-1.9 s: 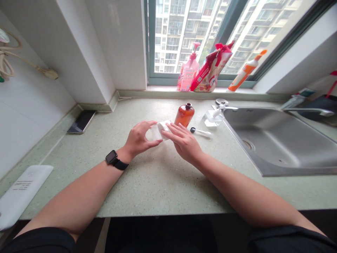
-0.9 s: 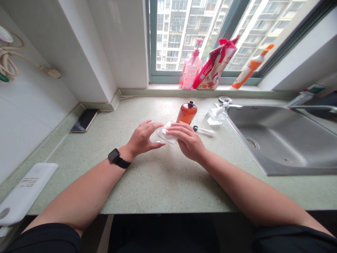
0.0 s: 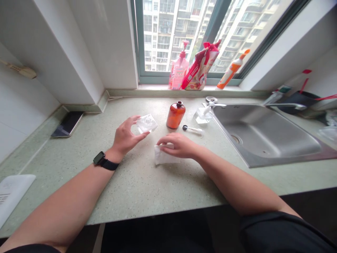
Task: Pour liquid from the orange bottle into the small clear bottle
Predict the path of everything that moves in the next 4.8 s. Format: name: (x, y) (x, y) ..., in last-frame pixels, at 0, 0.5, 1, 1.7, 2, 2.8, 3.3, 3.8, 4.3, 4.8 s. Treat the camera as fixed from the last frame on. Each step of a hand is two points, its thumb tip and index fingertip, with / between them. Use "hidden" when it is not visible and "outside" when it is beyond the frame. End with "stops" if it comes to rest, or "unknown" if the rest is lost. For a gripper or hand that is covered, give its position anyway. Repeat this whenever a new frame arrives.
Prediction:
small clear square bottle: (144, 125) (148, 128) (149, 130) (150, 132) stops
white pump top with tube: (195, 130) (195, 130) (196, 130) (181, 124) (177, 122) (165, 127) (162, 129) stops
left hand: (149, 133)/(140, 118) (152, 136)/(144, 122) (153, 138)/(146, 124) (153, 141)/(149, 125) (154, 142)/(150, 126) stops
right hand: (161, 147)/(158, 146) (199, 108)/(196, 114) (199, 135)/(199, 131) (183, 127)/(182, 124) (176, 126)/(176, 122) (162, 131)/(162, 124) (162, 133)/(161, 121) (160, 134)/(160, 123) (158, 140)/(161, 119) (159, 138)/(163, 117)

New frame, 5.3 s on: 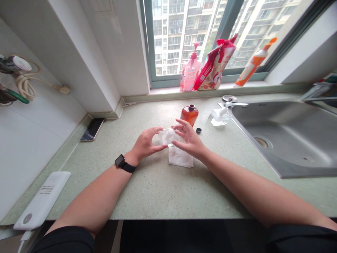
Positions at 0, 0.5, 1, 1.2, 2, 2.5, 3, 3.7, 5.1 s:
small clear square bottle: (162, 138) (163, 138) (163, 137) (163, 137) (163, 140) (163, 140) (162, 140) (162, 139) (227, 128)
white pump top with tube: (173, 135) (173, 136) (173, 136) (172, 135) (174, 137) (174, 137) (173, 138) (175, 134) (234, 118)
left hand: (168, 147)/(164, 130) (168, 147)/(165, 130) (168, 147)/(164, 130) (168, 147)/(165, 130) (169, 149)/(168, 131) (170, 150)/(168, 132) (170, 150)/(168, 131) (168, 149)/(165, 130) (163, 139)/(162, 130)
right hand: (172, 143)/(174, 121) (178, 143)/(172, 127) (175, 142)/(173, 125) (175, 140)/(174, 124) (172, 142)/(173, 126) (171, 143)/(171, 133) (171, 141)/(172, 136) (173, 143)/(174, 126) (228, 125)/(227, 121)

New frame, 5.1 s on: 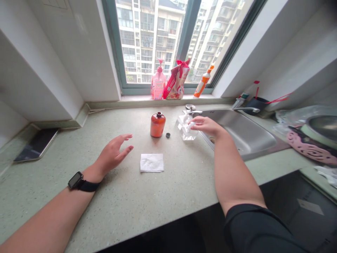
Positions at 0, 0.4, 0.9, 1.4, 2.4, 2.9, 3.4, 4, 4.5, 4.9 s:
orange bottle: (157, 125) (157, 125) (157, 125) (151, 129) (132, 141) stops
small black bottle cap: (168, 135) (168, 135) (168, 135) (168, 135) (168, 134) (158, 131) (150, 134) (150, 136) stops
right hand: (189, 129)/(188, 126) (193, 121)/(192, 116) (160, 127)/(172, 110) (151, 135)/(159, 113) (166, 136)/(164, 132) (155, 133)/(156, 132) (151, 136)/(154, 134) (150, 139)/(149, 133) (149, 142)/(148, 137) (151, 141)/(148, 131)

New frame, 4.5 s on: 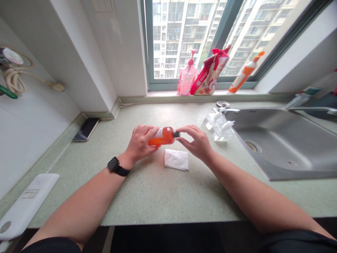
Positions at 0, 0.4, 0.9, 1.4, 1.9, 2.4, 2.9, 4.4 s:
orange bottle: (162, 136) (161, 135) (162, 136) (162, 137) (164, 137) (197, 121) (207, 122) (205, 123)
small black bottle cap: (177, 134) (175, 132) (177, 135) (177, 135) (179, 134) (211, 113) (218, 113) (213, 111)
left hand: (158, 144)/(160, 129) (158, 142)/(158, 128) (158, 144)/(160, 129) (158, 144)/(161, 129) (162, 147)/(162, 129) (159, 144)/(159, 128) (158, 143)/(161, 131) (155, 139)/(142, 146)
right hand: (177, 138)/(176, 133) (179, 137)/(176, 127) (177, 139)/(174, 133) (178, 139)/(174, 133) (180, 137)/(176, 132) (209, 116)/(208, 112) (215, 110)/(216, 111) (175, 135)/(178, 145)

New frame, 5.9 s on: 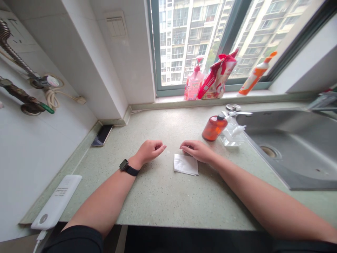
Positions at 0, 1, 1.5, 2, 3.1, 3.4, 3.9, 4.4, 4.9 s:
orange bottle: (214, 128) (215, 129) (184, 132) (174, 136) (170, 132) stops
small black bottle cap: (222, 116) (205, 119) (194, 121) (181, 128) (180, 128) (180, 129) (180, 129) (182, 130) (186, 127)
left hand: (165, 147)/(158, 152) (163, 146)/(166, 140) (182, 134)/(176, 116) (179, 144)/(175, 129) (172, 139)/(171, 124) (171, 140)/(172, 125) (172, 140)/(172, 125) stops
right hand: (180, 148)/(181, 152) (213, 120)/(219, 119) (185, 122)/(190, 123) (175, 130)/(181, 131) (179, 130)/(176, 126) (179, 129)/(180, 130) (180, 131)/(176, 125) (181, 132)/(178, 131) (182, 127)/(177, 125)

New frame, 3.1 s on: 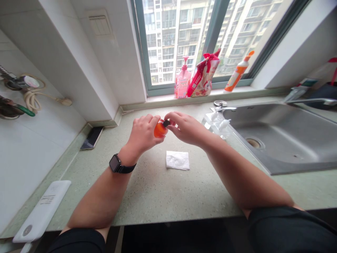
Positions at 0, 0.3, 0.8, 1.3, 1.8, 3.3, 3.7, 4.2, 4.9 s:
orange bottle: (160, 129) (161, 130) (161, 130) (161, 130) (161, 131) (148, 131) stops
small black bottle cap: (166, 123) (166, 124) (166, 124) (167, 124) (171, 121) (175, 131) (180, 130) stops
left hand: (162, 136)/(160, 121) (162, 137)/(162, 122) (163, 137)/(162, 122) (163, 138)/(162, 123) (163, 138)/(161, 125) (155, 130)/(140, 105) (158, 122)/(156, 102) (167, 131)/(168, 128) (168, 131)/(169, 130)
right hand: (168, 126)/(165, 123) (168, 125)/(170, 127) (169, 128)/(165, 122) (170, 129)/(167, 127) (171, 123)/(166, 122) (177, 132)/(173, 131) (180, 134)/(175, 127) (216, 112)/(220, 112) (218, 125)/(220, 125)

